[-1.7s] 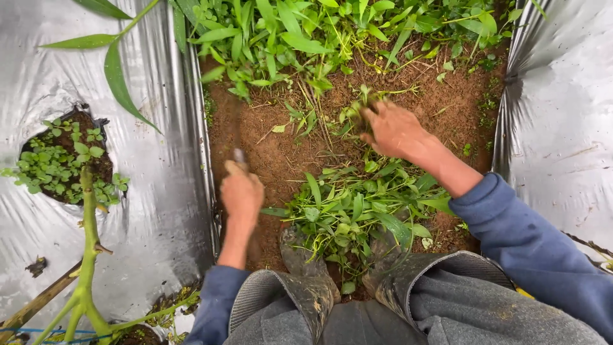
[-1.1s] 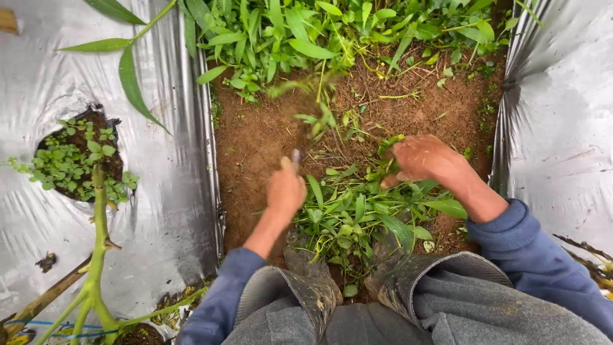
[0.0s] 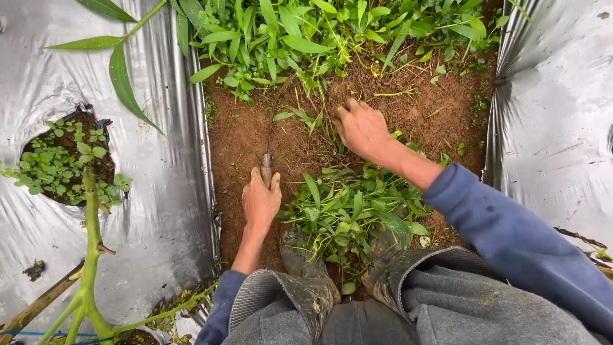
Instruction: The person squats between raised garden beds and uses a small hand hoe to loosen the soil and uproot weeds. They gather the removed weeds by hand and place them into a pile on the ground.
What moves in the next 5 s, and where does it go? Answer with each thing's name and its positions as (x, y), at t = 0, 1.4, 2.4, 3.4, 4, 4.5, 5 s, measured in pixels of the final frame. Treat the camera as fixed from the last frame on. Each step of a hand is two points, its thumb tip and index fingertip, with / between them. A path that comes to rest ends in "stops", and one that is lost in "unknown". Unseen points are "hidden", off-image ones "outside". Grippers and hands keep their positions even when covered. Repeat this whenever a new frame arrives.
curved hand sickle with wooden handle: (267, 156) (271, 159) (269, 164) (292, 173) (287, 183) (323, 191) (299, 184)
left hand: (276, 175)/(262, 171) (286, 182)/(272, 175) (280, 188)/(262, 178) (294, 203)/(289, 196) (276, 208)/(266, 196) (317, 203)/(303, 200) (300, 194)/(284, 199)
right hand: (340, 122)/(343, 123) (363, 101)/(358, 106) (370, 168)/(377, 170) (362, 185)/(363, 169) (358, 180)/(364, 155) (398, 206)/(404, 189) (395, 201)/(404, 191)

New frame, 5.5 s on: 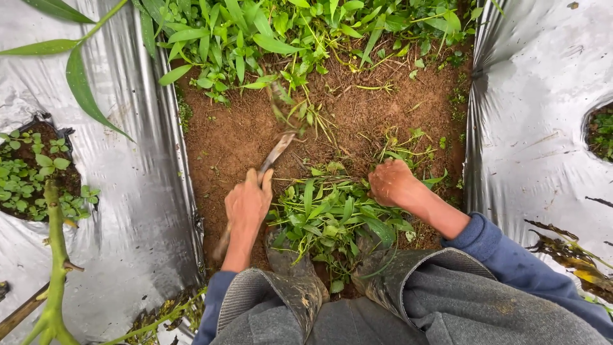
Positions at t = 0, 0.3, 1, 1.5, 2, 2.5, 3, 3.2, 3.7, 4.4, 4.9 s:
curved hand sickle with wooden handle: (267, 163) (285, 199) (303, 183) (323, 167) (294, 173) (303, 164) (217, 176) (208, 185) (202, 140) (230, 142) (254, 180)
left hand: (269, 175)/(261, 187) (280, 214)/(268, 210) (290, 208)/(288, 202) (309, 180)/(310, 181) (290, 201)/(286, 190) (302, 196)/(296, 188) (230, 189)/(224, 195) (219, 193)/(220, 200) (211, 144)/(215, 155) (241, 154)/(246, 162) (254, 202)/(245, 203)
right hand: (380, 197)/(387, 187) (380, 195)/(383, 179) (381, 200)/(385, 183) (368, 198)/(382, 189) (363, 143)/(368, 133) (344, 169)/(346, 154) (344, 178)/(344, 157) (345, 177)/(344, 157) (347, 179)/(344, 158) stops

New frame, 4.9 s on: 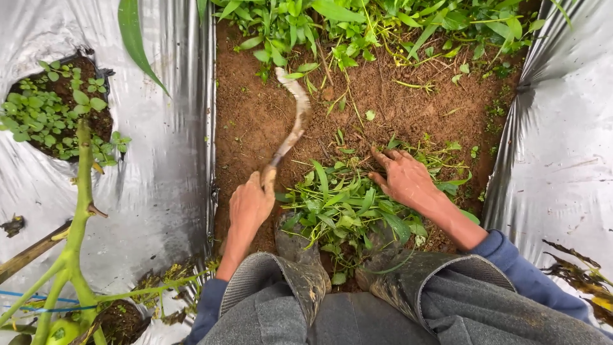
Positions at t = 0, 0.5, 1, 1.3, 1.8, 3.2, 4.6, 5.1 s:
curved hand sickle with wooden handle: (277, 158) (263, 127) (269, 183) (279, 117) (287, 153) (289, 103) (286, 155) (235, 122)
left hand: (275, 180)/(263, 181) (264, 152)/(256, 156) (271, 197)/(258, 202) (274, 136)/(267, 145) (288, 165)/(279, 177) (286, 128)/(287, 142) (287, 177)/(275, 181) (252, 147)/(235, 150)
right hand: (372, 175)/(372, 153) (373, 174)/(374, 153) (373, 175)/(373, 152) (372, 177)/(373, 153) (372, 177)/(374, 153) (374, 177)/(376, 153) (304, 25)/(290, 6) (342, 93)/(352, 94)

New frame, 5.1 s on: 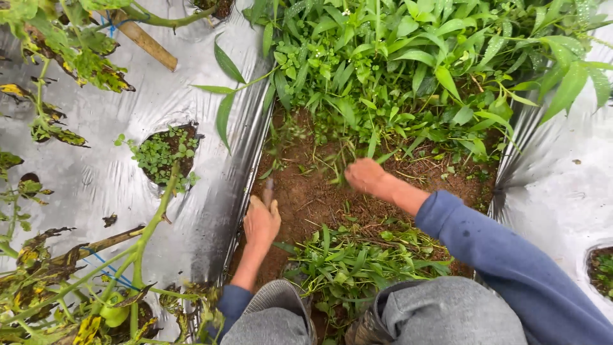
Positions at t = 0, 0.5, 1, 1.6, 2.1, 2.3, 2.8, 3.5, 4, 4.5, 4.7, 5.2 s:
curved hand sickle with wooden handle: (269, 184) (302, 231) (289, 181) (284, 184) (286, 198) (283, 138) (416, 51) (402, 134) (383, 136) (353, 164) (380, 143) (423, 132)
pile of uprooted green weeds: (356, 264) (356, 264) (352, 254) (363, 232) (370, 242) stops
left hand: (277, 203)/(264, 204) (295, 255)/(286, 240) (287, 204)/(284, 205) (287, 204)/(278, 194) (284, 215)/(275, 205) (287, 160)/(276, 159) (403, 74)/(389, 68) (397, 142)/(378, 145) (383, 144)/(373, 161) (351, 178)/(343, 189) (377, 156)/(366, 165) (419, 141)/(401, 152)
right hand: (354, 176)/(362, 179) (366, 235)/(362, 225) (367, 241)/(372, 239) (364, 249)/(369, 236) (371, 133)/(378, 128) (365, 142)/(369, 138) (429, 129)/(427, 107) (470, 135)/(467, 129) (460, 144)/(455, 130) (445, 152)/(436, 141) (475, 135)/(470, 135) (481, 138)/(474, 149)

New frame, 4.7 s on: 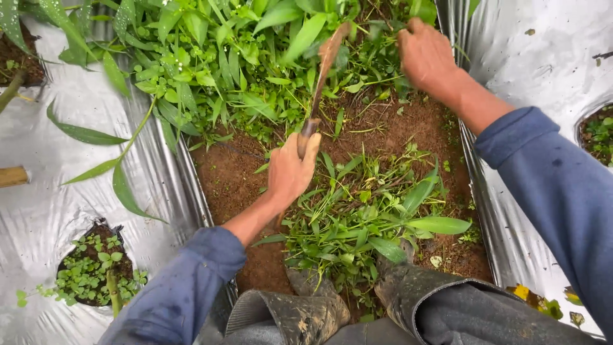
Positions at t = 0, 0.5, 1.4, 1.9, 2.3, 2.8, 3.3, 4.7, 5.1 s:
curved hand sickle with wooden handle: (312, 122) (353, 79) (339, 169) (322, 170) (310, 160) (339, 156) (368, 151) (357, 157) (355, 157)
left hand: (317, 139)/(312, 153) (354, 92)/(341, 113) (341, 181)/(334, 202) (318, 187)/(304, 187) (314, 175)/(301, 186) (331, 170)/(321, 173) (361, 159)/(354, 160) (346, 170)/(339, 176) (342, 162)/(346, 185)
right hand: (411, 47)/(406, 50) (419, 44)/(417, 61) (398, 123)/(403, 128) (376, 187)/(397, 180) (383, 78)/(390, 80) (421, 91)/(428, 84) (418, 100)/(414, 104) (439, 55)/(441, 37) (454, 44)/(449, 50)

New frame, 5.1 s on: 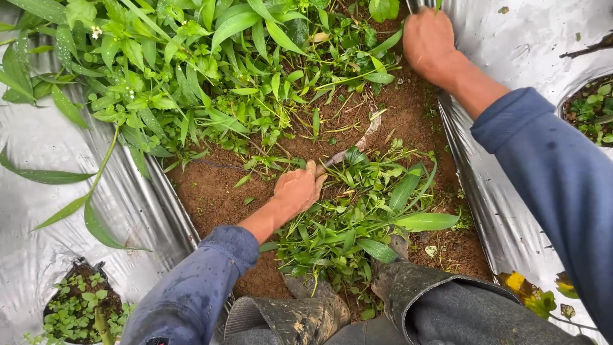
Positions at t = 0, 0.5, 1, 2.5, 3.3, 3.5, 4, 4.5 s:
curved hand sickle with wooden handle: (331, 161) (332, 161) (362, 111) (341, 139) (339, 186) (332, 179) (289, 150) (291, 158)
left hand: (319, 168)/(325, 191) (321, 169)/(322, 191) (362, 128)/(344, 132) (340, 155)/(332, 161) (348, 200)/(335, 209) (324, 194)/(313, 201) (284, 168)/(270, 169) (299, 186)/(283, 180)
right hand: (423, 28)/(419, 36) (411, 87)/(416, 98) (384, 200)/(395, 191) (394, 177)/(421, 187) (396, 160)/(423, 164) (395, 99)/(414, 89) (352, 135)/(352, 139) (360, 138)/(360, 141)

